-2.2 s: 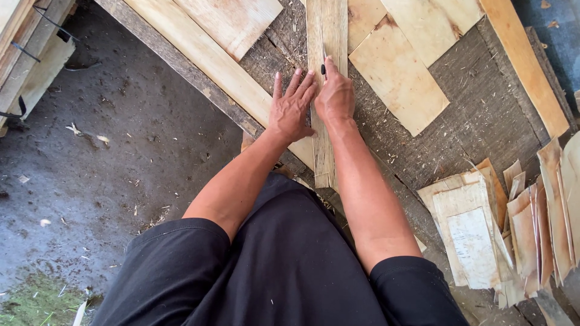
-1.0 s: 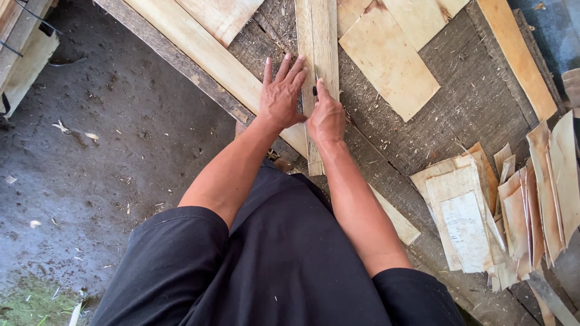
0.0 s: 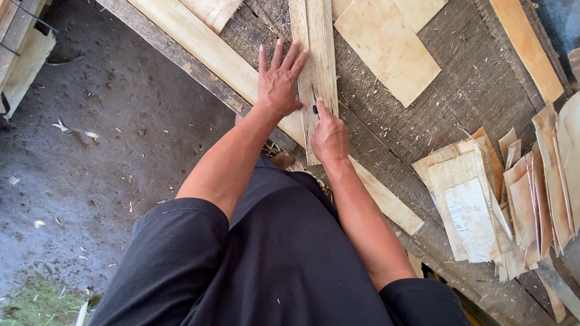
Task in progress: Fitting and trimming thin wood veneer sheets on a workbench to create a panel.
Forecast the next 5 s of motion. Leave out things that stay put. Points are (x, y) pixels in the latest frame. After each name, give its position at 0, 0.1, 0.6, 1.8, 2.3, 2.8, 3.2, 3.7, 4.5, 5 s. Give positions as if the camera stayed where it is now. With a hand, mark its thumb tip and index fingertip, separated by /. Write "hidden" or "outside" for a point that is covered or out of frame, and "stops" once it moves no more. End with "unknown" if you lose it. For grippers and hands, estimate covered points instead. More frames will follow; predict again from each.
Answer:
red utility knife: (315, 110) (314, 112) (317, 124) (323, 150) (329, 168) (332, 182) (332, 189) (392, 155) (394, 164) (394, 164)
narrow wood veneer strip: (304, 72) (304, 72) (304, 72) (304, 72) (304, 72) (304, 72) (304, 72) (304, 72) (306, 68) (312, 56)
wider wood veneer strip: (324, 71) (324, 71) (324, 71) (324, 71) (324, 71) (324, 71) (324, 71) (324, 71) (325, 54) (446, 112)
left hand: (305, 114)/(304, 49) (303, 114)/(309, 52) (303, 112)/(311, 53) (303, 111)/(312, 51) (300, 112)/(312, 51) (300, 112)/(312, 52) (300, 110)/(311, 49) (302, 109)/(306, 52) (312, 84)/(297, 75) (321, 79)/(324, 76)
right hand: (321, 121)/(320, 98) (322, 122)/(320, 100) (326, 134)/(322, 113) (325, 158)/(325, 140) (327, 174)/(328, 154) (327, 189)/(328, 169) (329, 195)/(330, 176) (386, 160)/(391, 158) (323, 115)/(329, 108) (406, 149)/(414, 151)

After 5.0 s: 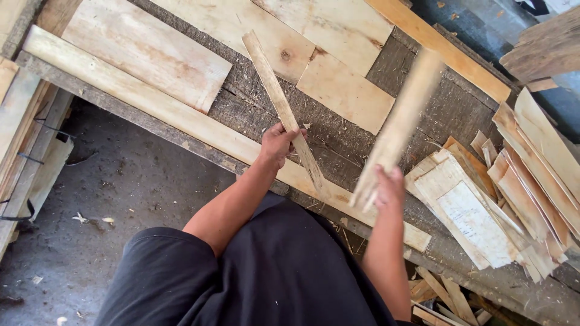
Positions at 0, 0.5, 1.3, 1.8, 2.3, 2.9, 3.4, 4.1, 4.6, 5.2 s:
narrow wood veneer strip: (285, 115) (265, 118) (212, 55) (203, 53) stops
wider wood veneer strip: (399, 129) (495, 175) (466, 198) stops
left hand: (297, 130)/(298, 127) (274, 112)/(283, 123) (194, 68)/(192, 67) (164, 50)/(149, 27) (157, 44)/(148, 21) (156, 39)/(150, 18) (159, 37)/(152, 19) (157, 45)/(158, 19) stops
right hand: (378, 165)/(387, 164) (397, 160)/(404, 152) (267, 104)/(268, 84) (254, 90)/(255, 74) (253, 92)/(257, 73) (271, 106)/(279, 89) (278, 106)/(288, 94) (276, 106)/(284, 91) (271, 107)/(278, 89) (278, 103)/(280, 94)

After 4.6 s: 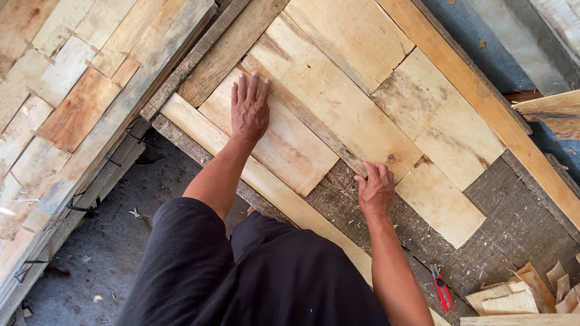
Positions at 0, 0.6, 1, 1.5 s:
narrow wood veneer strip: (305, 117) (305, 113) (312, 133) (360, 185)
left hand: (263, 103)/(268, 79) (264, 100)/(268, 79) (278, 98)/(272, 90) (352, 166)/(351, 151)
right hand: (354, 178)/(366, 164) (361, 174)/(365, 166) (374, 185)/(373, 186) (365, 268)/(374, 261)

